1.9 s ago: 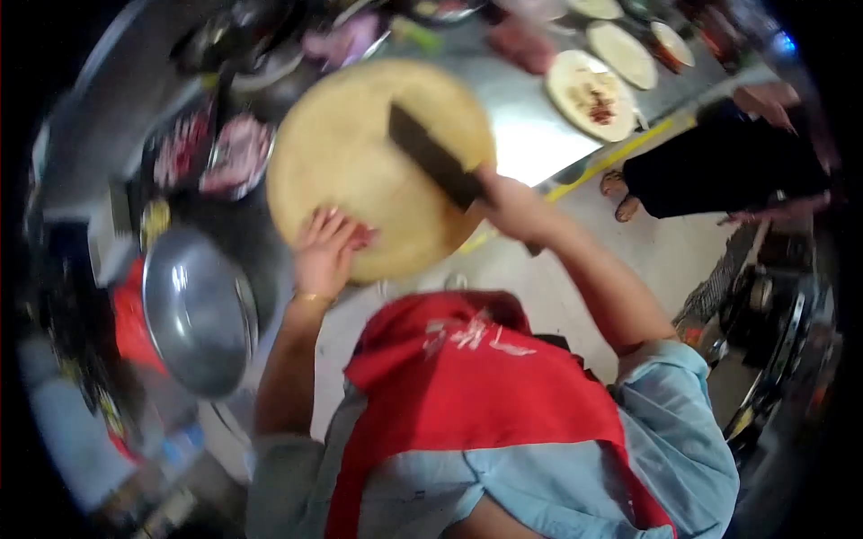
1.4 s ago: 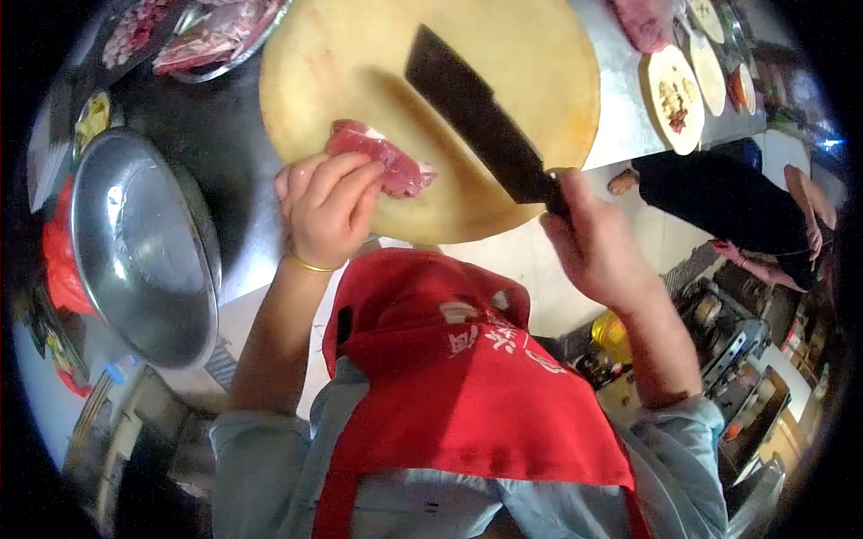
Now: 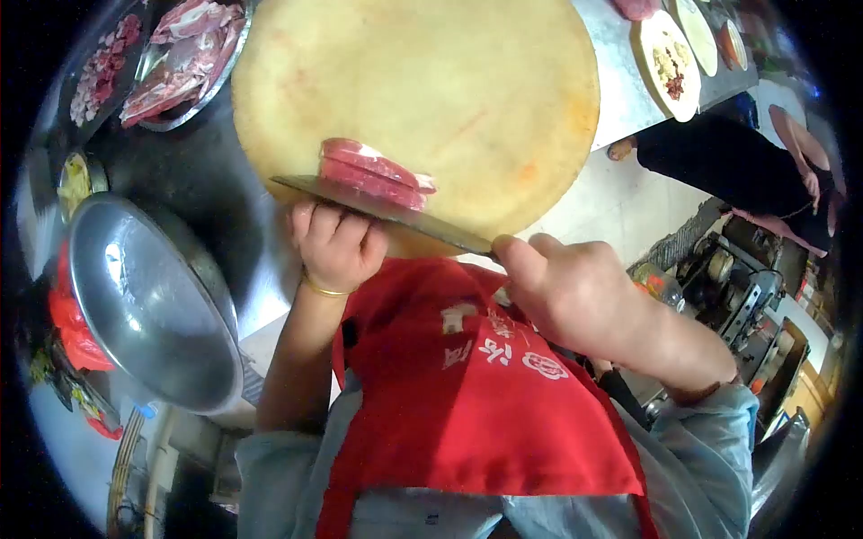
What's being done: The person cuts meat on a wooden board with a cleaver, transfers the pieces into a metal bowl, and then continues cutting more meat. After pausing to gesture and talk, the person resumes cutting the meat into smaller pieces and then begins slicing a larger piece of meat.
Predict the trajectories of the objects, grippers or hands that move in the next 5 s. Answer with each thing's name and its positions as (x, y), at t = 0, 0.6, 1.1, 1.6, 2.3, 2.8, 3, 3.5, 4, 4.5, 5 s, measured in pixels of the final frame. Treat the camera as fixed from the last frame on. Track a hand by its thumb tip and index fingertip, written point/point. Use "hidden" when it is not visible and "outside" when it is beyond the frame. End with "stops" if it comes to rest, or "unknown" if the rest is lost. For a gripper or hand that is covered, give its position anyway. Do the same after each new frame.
cleaver: (388, 213) (518, 131) (444, 180) (408, 131) (422, 150) (312, 134) (450, 200) (416, 196) (233, 168) (484, 73) (484, 70)
piece of red meat with fat edge: (375, 175) (383, 172) (371, 141) (374, 153) (359, 170) (365, 152) (348, 176) (276, 225) (218, 274) (179, 312) (179, 312)
left hand: (379, 217)/(372, 194) (388, 206)/(403, 170) (390, 186)/(376, 144) (380, 186)/(371, 153) (357, 203)/(346, 172) (359, 203)/(340, 181) (359, 216)/(324, 175) (422, 165)/(391, 115) (147, 303)/(129, 293) (139, 83)/(130, 60) (101, 94)/(104, 94)
right hand: (526, 281)/(515, 252) (564, 277)/(571, 244) (531, 300)/(539, 268) (495, 227)/(496, 197) (500, 245)/(501, 212) (417, 238)/(420, 198) (537, 289)/(525, 256) (463, 279)/(451, 249) (365, 286)/(338, 235) (529, 182)/(526, 142) (523, 175)/(523, 137)

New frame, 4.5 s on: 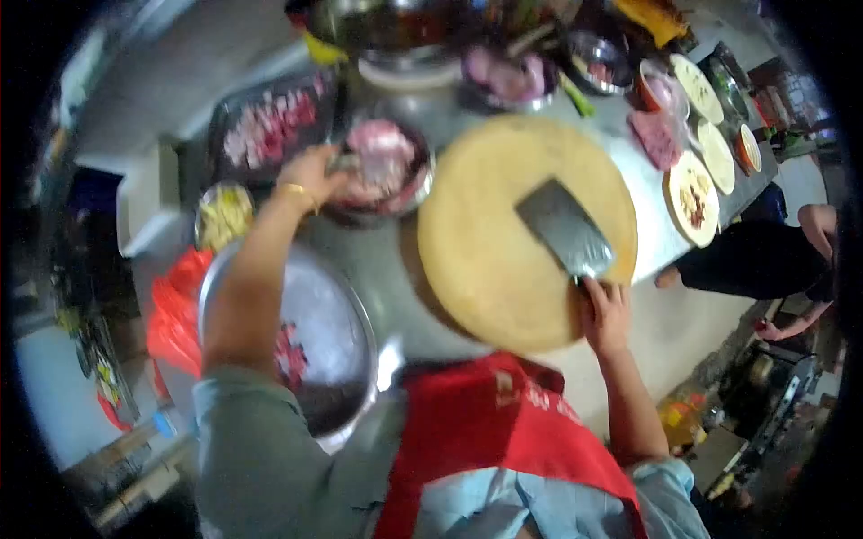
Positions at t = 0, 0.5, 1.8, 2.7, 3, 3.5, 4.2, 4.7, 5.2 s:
cleaver: (566, 232) (567, 230) (565, 267) stops
rectangular metal tray: (276, 128) (272, 128) (325, 229) (344, 256) (318, 275) (307, 221) (341, 255) (364, 232) (374, 198)
pile of diced meat and fat: (271, 128) (267, 127) (318, 230) (294, 291) (305, 316) (304, 346) stops
left hand: (338, 171)/(328, 146) (280, 153)/(277, 153) (370, 384)/(341, 356) (301, 387)/(284, 362) (272, 390)/(269, 369) (249, 439)/(238, 418) (212, 334)/(206, 327) (242, 344)/(247, 334) (231, 356)/(245, 343)
right hand: (589, 303)/(589, 277) (586, 298)/(587, 274) (458, 352)/(454, 304) (354, 439)/(351, 417) (338, 460)/(309, 454) (290, 514)/(251, 521) (312, 506)/(295, 513) (317, 516)/(310, 526) (332, 442)/(341, 402)

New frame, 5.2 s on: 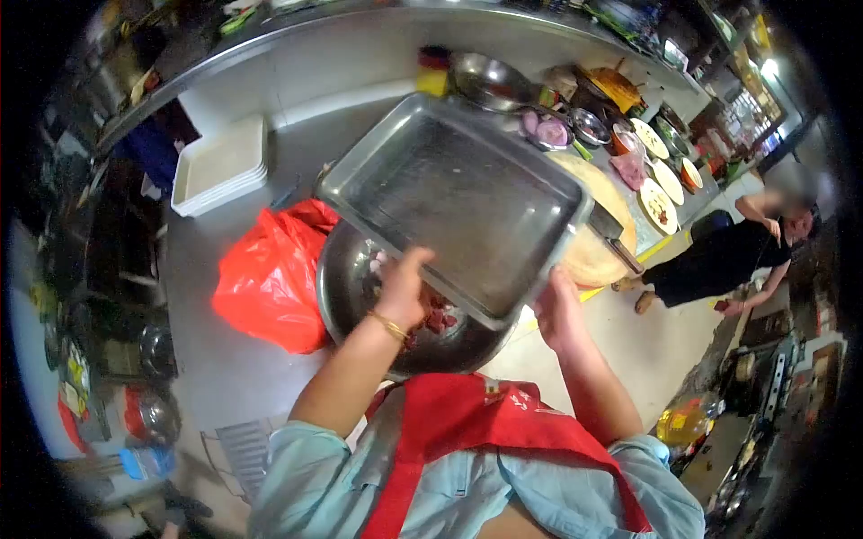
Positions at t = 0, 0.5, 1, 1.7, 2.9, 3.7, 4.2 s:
cleaver: (605, 225) (605, 225) (605, 225) (605, 210) (581, 214) (553, 218) (601, 219)
rectangular metal tray: (456, 206) (334, 139) stops
piece of lean red meat: hidden hidden hidden (524, 167) (564, 212) (562, 214) (579, 217)
left hand: (422, 243)/(426, 243) (371, 153)/(380, 157) (507, 183)/(501, 178) (523, 153)/(517, 155) (566, 225)/(569, 214) (560, 227)/(564, 223) (575, 217)/(581, 207)
right hand: (556, 267)/(544, 252) (561, 330)/(558, 316) (607, 306)/(604, 297) (629, 253)/(626, 233) (629, 237)/(624, 227) (608, 237)/(606, 228) (634, 244)/(633, 235)

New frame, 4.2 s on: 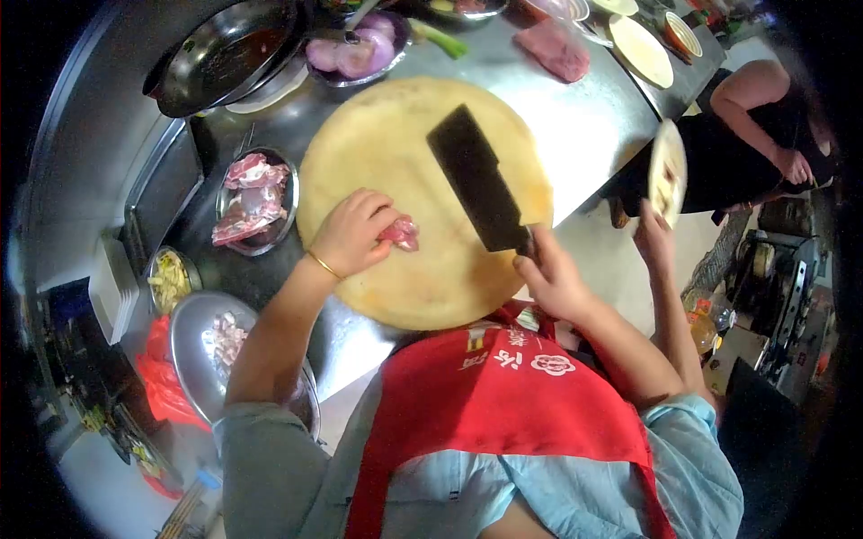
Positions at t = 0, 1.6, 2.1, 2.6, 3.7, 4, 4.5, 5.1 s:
cleaver: (479, 182) (436, 150) (451, 156) (451, 156) (451, 156) (449, 159) (457, 161) (453, 138)
piece of lean red meat: (396, 233) hidden hidden hidden (390, 246) (390, 246) (394, 247) (410, 259)
left hand: (387, 238)/(397, 214) (525, 172)/(522, 141) unknown
right hand: (519, 261)/(524, 236) (519, 241)/(518, 215) unknown

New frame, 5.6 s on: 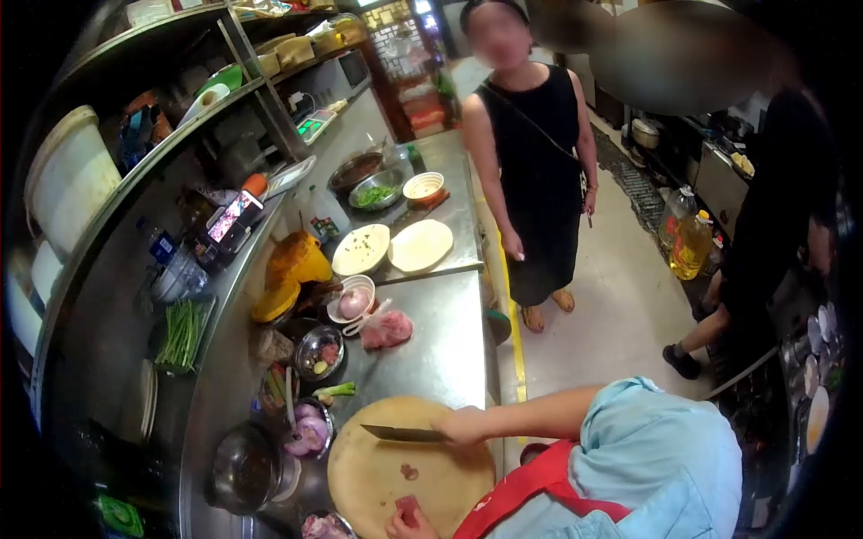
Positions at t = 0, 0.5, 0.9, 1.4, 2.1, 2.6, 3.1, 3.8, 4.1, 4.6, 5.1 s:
cleaver: (403, 434) (405, 432) (395, 431) (375, 442) (387, 439) (394, 438) stops
left hand: (414, 508)/(400, 507) (420, 508)/(400, 505) (284, 536)/(284, 492) (265, 534)/(264, 464) (304, 538)/(297, 450) (327, 508)/(334, 437) (338, 484)/(371, 431) (431, 493)/(420, 483) (411, 516)/(395, 514) (406, 470)/(391, 462) (326, 461)/(300, 439)
right hand: (446, 442)/(442, 432) (444, 441)/(437, 433) (429, 444)/(413, 437) (356, 489)/(336, 479) (372, 462)/(372, 457) (415, 456)/(411, 460) (445, 451)/(434, 452) (466, 383)/(464, 379) (550, 347)/(548, 348) (516, 335)/(513, 330) (556, 323)/(546, 294)

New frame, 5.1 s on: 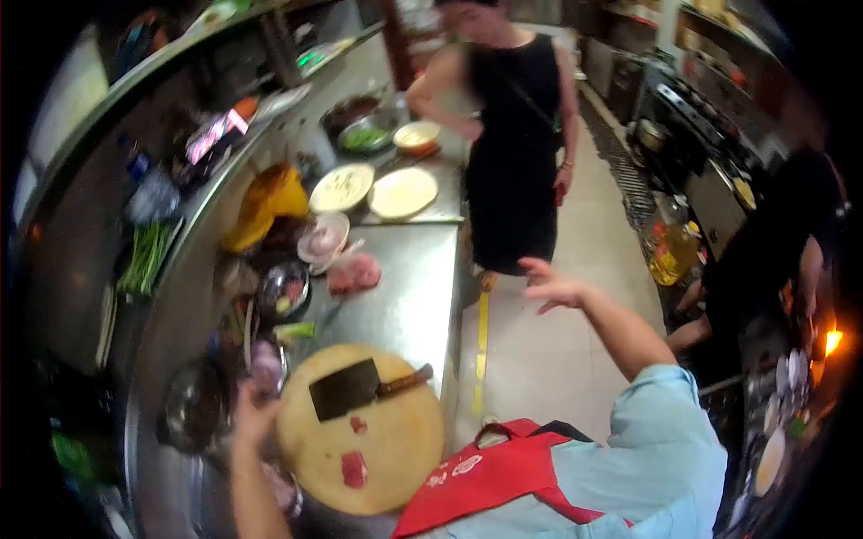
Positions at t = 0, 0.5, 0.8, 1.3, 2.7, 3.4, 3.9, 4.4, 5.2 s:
cleaver: (348, 389) (348, 389) (348, 389) (348, 389) (350, 461) (344, 470) (339, 479) (365, 393) hidden
left hand: (275, 405)/(252, 379) (187, 421)/(165, 397) (300, 383)/(291, 372) (394, 466)/(383, 442) (358, 476)/(348, 473) (357, 480)/(350, 477) (360, 486)/(351, 487) (376, 471)/(324, 458) unknown
right hand: (530, 294)/(525, 262) (630, 283)/(626, 264) (554, 307)/(550, 293) (554, 364)/(565, 360) (404, 452)/(391, 445) (394, 455)/(380, 450) (391, 467)/(379, 462) (401, 408)/(400, 401) unknown

